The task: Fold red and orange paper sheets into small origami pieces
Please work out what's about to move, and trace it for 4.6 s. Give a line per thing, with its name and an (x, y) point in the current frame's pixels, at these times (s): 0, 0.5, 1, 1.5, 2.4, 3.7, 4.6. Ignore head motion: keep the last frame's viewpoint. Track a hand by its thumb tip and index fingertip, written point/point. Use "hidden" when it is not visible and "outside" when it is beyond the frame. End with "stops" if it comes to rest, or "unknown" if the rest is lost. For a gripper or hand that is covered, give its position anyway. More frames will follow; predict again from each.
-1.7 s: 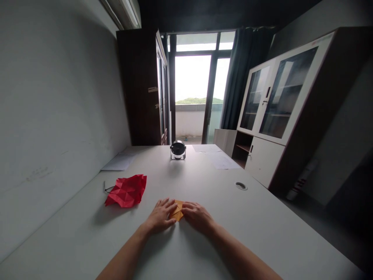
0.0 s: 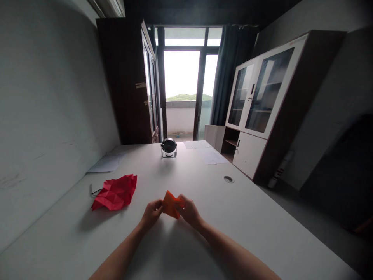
orange folded paper: (171, 205) (173, 206) (170, 207) (172, 213) (166, 212) (171, 206) (167, 209)
left hand: (166, 204)/(166, 208) (168, 206)/(167, 211) (167, 205)/(168, 207) (168, 208)/(170, 210) (165, 202)/(166, 200) (169, 206)/(170, 208) (166, 201)/(167, 206)
right hand: (176, 204)/(179, 205) (179, 202)/(182, 205) (175, 209)/(174, 210) (174, 208)/(172, 202) (173, 214)/(173, 215) (174, 204)/(176, 206) (175, 202)/(180, 208)

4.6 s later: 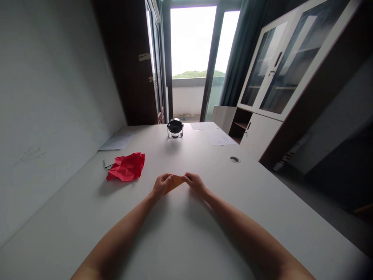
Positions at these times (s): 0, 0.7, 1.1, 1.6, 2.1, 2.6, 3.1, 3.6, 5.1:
orange folded paper: (174, 183) (175, 184) (178, 185) (180, 187) (181, 186) (178, 181) (179, 179) (178, 174) (179, 178)
left hand: (174, 176)/(175, 180) (171, 175)/(172, 180) (175, 179)/(176, 182) (177, 182)/(177, 186) (177, 180)/(176, 188) (173, 175)/(175, 182) stops
right hand: (183, 177)/(186, 183) (184, 176)/(187, 183) (184, 175)/(187, 185) (186, 173)/(188, 183) (188, 171)/(190, 181) (180, 179)/(179, 184) (182, 179)/(183, 184) stops

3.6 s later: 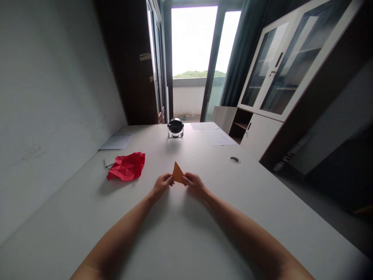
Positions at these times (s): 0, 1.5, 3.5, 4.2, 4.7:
orange folded paper: (178, 174) (179, 178) (184, 181) (179, 182) (177, 177)
left hand: (175, 177)/(176, 179) (174, 178)/(175, 180) (182, 188)/(181, 178) (175, 180)/(179, 174) (173, 180)/(175, 172)

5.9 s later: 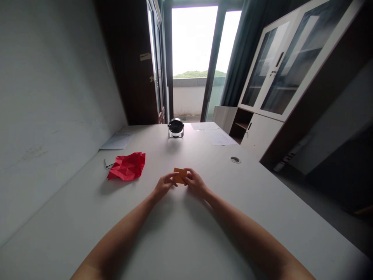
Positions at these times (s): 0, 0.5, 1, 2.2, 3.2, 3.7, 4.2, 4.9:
orange folded paper: (180, 176) (179, 177) (182, 185) (178, 183) (179, 180) (179, 179) (181, 182) (180, 185)
left hand: (177, 182)/(179, 174) (175, 179)/(176, 171) (177, 181)/(179, 176) (174, 177)/(174, 180) (174, 179)/(173, 176) (175, 179)/(176, 175) (175, 180)/(178, 178) (175, 180)/(177, 181)
right hand: (183, 178)/(183, 171) (183, 178)/(182, 172) (183, 178)/(184, 181) (184, 176)/(185, 180) (182, 179)/(182, 181) (183, 176)/(182, 173) (184, 177)/(180, 176) (183, 178)/(182, 181)

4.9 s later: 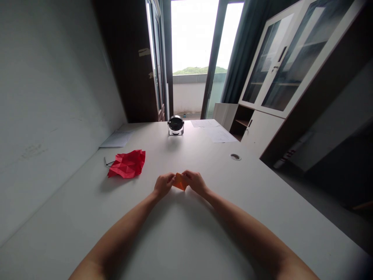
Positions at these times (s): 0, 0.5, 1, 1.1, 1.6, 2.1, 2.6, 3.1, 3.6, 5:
orange folded paper: (180, 182) (179, 185) (178, 180) (178, 180) (182, 179) (180, 171) (180, 171) (177, 172) (177, 172) (179, 177)

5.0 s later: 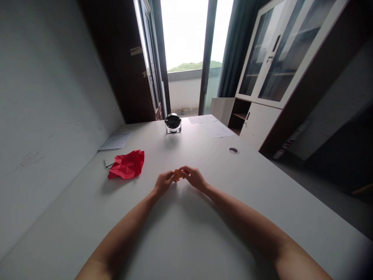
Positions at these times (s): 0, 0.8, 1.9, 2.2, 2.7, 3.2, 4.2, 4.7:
right hand: (181, 173)/(179, 172) (178, 178)/(181, 182) (180, 172)/(183, 177) (179, 174)/(181, 179) (179, 178)/(182, 181) (179, 178)/(182, 182) (183, 173)/(182, 175) (179, 177)/(178, 172)

